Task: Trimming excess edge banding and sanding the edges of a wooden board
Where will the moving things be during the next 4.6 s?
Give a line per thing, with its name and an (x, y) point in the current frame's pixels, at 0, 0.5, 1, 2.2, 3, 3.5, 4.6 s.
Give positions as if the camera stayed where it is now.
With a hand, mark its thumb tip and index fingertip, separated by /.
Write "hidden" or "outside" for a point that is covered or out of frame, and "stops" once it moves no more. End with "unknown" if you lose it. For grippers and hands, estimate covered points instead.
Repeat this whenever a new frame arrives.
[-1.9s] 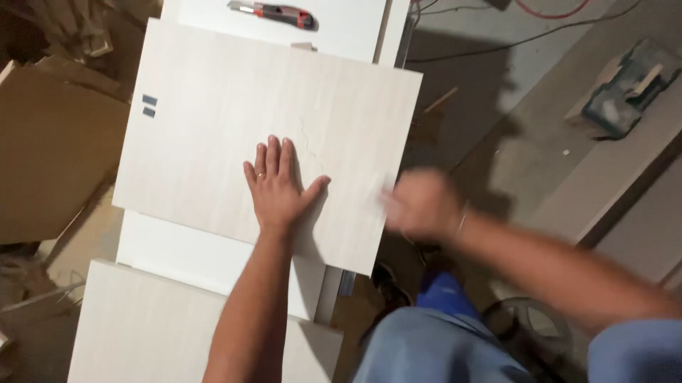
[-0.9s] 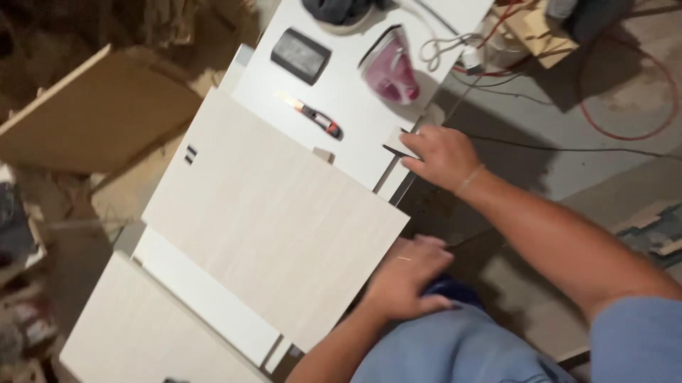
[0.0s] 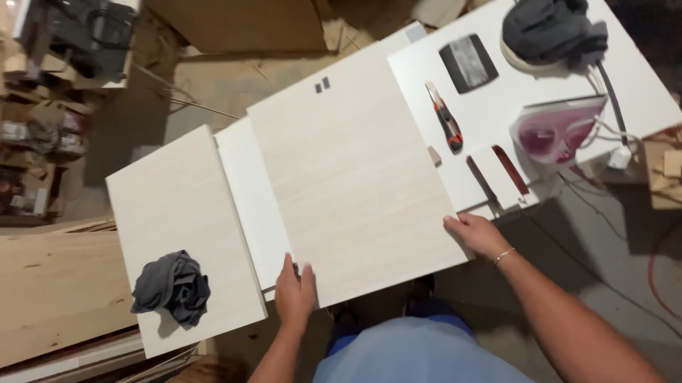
light wood-grain board: (357, 176) (357, 185) (289, 143) (335, 202) (358, 192) (358, 181) (354, 167)
red and black utility knife: (445, 118) (445, 118) (445, 118) (445, 118) (445, 118) (442, 106) (504, 292)
left hand: (306, 267)/(287, 254) (275, 222)/(291, 239) (276, 201)/(322, 210) (278, 223)/(281, 228) (296, 221)/(301, 244) (316, 266)/(297, 243) (421, 183)/(405, 147)
right hand: (446, 221)/(467, 233) (430, 242)/(433, 234) (314, 262)/(323, 238) (423, 218)/(441, 233) (444, 193)/(465, 189) (445, 121)/(446, 112) (510, 293)/(500, 276)

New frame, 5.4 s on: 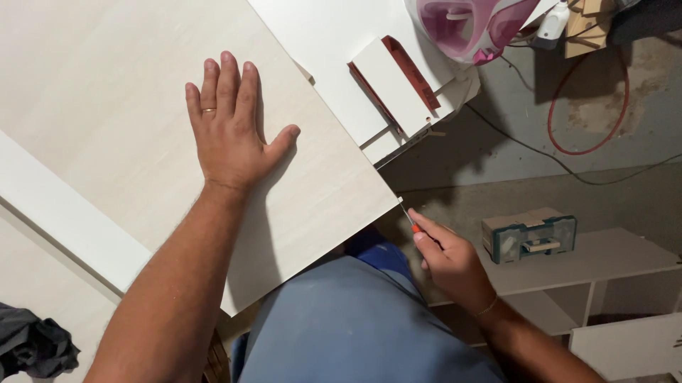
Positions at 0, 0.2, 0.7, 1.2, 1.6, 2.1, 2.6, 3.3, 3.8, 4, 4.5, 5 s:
light wood-grain board: (186, 128) (189, 124) (187, 121) (192, 120) (205, 116) (212, 104) (251, 113) (260, 116) stops
red and black utility knife: (418, 231) (418, 229) (419, 231) (415, 227) (420, 234) (432, 222) (406, 200) (393, 204) stops
left hand: (297, 127)/(251, 64) (297, 127)/(251, 64) (297, 127)/(251, 65) (298, 129)/(252, 67) (299, 132)/(252, 71) (300, 136)/(256, 75) (306, 129)/(261, 72) stops
right hand: (422, 236)/(411, 213) (422, 233)/(411, 212) (425, 234)/(412, 214) (421, 232)/(411, 211) (425, 238)/(415, 216) (436, 205)/(426, 194) (398, 184)/(400, 186) (397, 198)/(405, 215) (397, 198)/(405, 216) (397, 197)/(404, 215) (399, 203)/(399, 219) (400, 200)/(407, 219)

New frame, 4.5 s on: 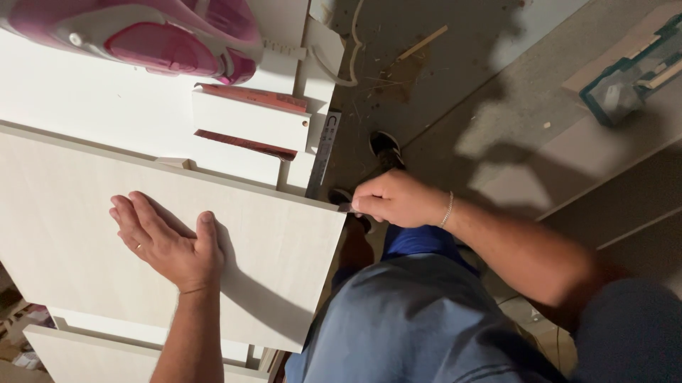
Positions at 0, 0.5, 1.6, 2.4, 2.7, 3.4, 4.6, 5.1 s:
light wood-grain board: (149, 239) (151, 238) (148, 238) (145, 236) (120, 238) (120, 260) (156, 280) (172, 297)
red and black utility knife: (356, 209) (355, 207) (383, 170) (398, 213) (363, 203) (362, 204) (396, 237) (382, 265)
left hand: (203, 213)/(134, 196) (205, 212)/(135, 195) (204, 213)/(134, 196) (207, 211)/(134, 194) (217, 205)/(136, 190) (209, 208)/(130, 193) (241, 310)/(184, 280) (236, 315)/(179, 285)
right hand: (356, 203)/(367, 219) (354, 201)/(372, 216) (360, 167)/(369, 188) (377, 182)/(376, 189) (367, 202)/(365, 207) (369, 207)/(388, 212) (364, 207)/(362, 204) (352, 230)/(356, 244)

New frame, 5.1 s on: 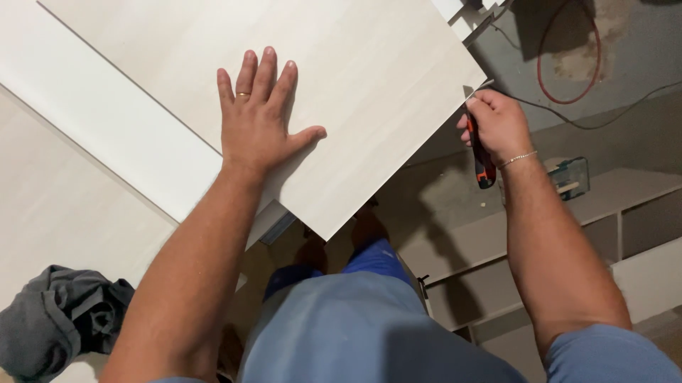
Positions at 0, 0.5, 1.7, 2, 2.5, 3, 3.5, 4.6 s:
light wood-grain board: (277, 69) (290, 83) (306, 101) (271, 78) (277, 69) (283, 67) (283, 69) (280, 73)
red and black utility knife: (477, 144) (446, 172) (317, 280) (425, 199) (493, 83) (488, 79) (485, 92) (475, 145)
right hand: (470, 101)/(467, 115) (439, 136)/(437, 150) (315, 283)/(315, 287) (422, 200)/(418, 197) (496, 82)/(490, 96) (493, 81)/(490, 85) (489, 90)/(485, 105) (460, 110)/(453, 120)

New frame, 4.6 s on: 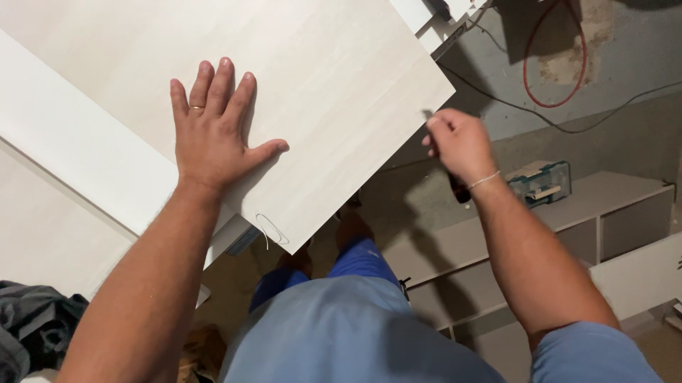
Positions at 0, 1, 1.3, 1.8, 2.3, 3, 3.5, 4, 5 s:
light wood-grain board: (240, 83) (237, 88) (238, 92) (242, 98) (254, 114) (259, 118) (263, 119) (244, 98) (256, 6)
red and black utility knife: (445, 157) (456, 150) (436, 169) (403, 201) (375, 228) (341, 251) (297, 259) (356, 286) (452, 133)
left hand: (285, 146)/(252, 75) (285, 147)/(253, 75) (286, 148)/(252, 76) (286, 148)/(252, 77) (286, 148)/(253, 76) (286, 150)/(251, 77) (285, 150)/(252, 78) (299, 189)/(283, 127) (354, 99)/(333, 41)
right hand: (431, 121)/(425, 131) (443, 112)/(435, 121) (422, 134)/(416, 144) (390, 166)/(383, 172) (363, 195)/(356, 203) (334, 227)/(328, 232) (301, 262)/(298, 264) (356, 296)/(344, 285) (451, 88)/(445, 93)

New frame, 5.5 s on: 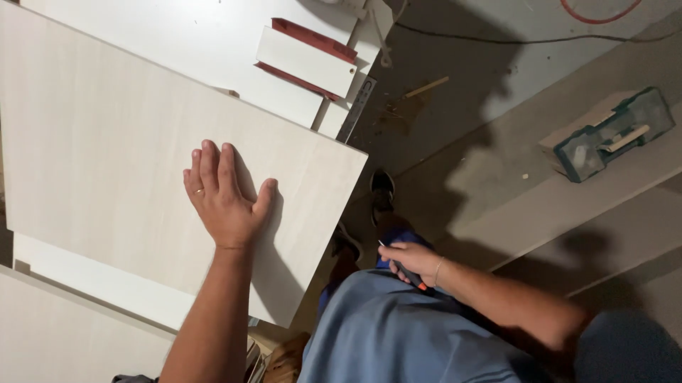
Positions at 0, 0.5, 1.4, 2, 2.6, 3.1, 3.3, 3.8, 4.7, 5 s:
light wood-grain board: (165, 165) (173, 167) (163, 169) (167, 173) (168, 174) (169, 168) (171, 169) (164, 190) (234, 247) (238, 256)
red and black utility knife: (406, 271) (405, 175) (378, 155) (373, 156) (369, 171) (373, 170) (374, 158) (372, 153) (355, 271) (309, 298)
left hand: (274, 180)/(228, 147) (273, 180)/(229, 147) (271, 181)/(225, 149) (271, 181)/(226, 147) (272, 181)/(226, 148) (271, 180)/(224, 147) (271, 178)/(224, 146) (267, 180)/(225, 146) (220, 305)/(157, 272) (222, 312)/(159, 274)
right hand: (378, 248)/(384, 260) (393, 138)/(372, 141) (383, 159)/(376, 157) (380, 158)/(372, 156) (376, 174)/(367, 172) (366, 166)/(366, 165) (375, 159)/(373, 157) (372, 159)/(374, 157) (332, 244)/(334, 249) (306, 301)/(312, 301)

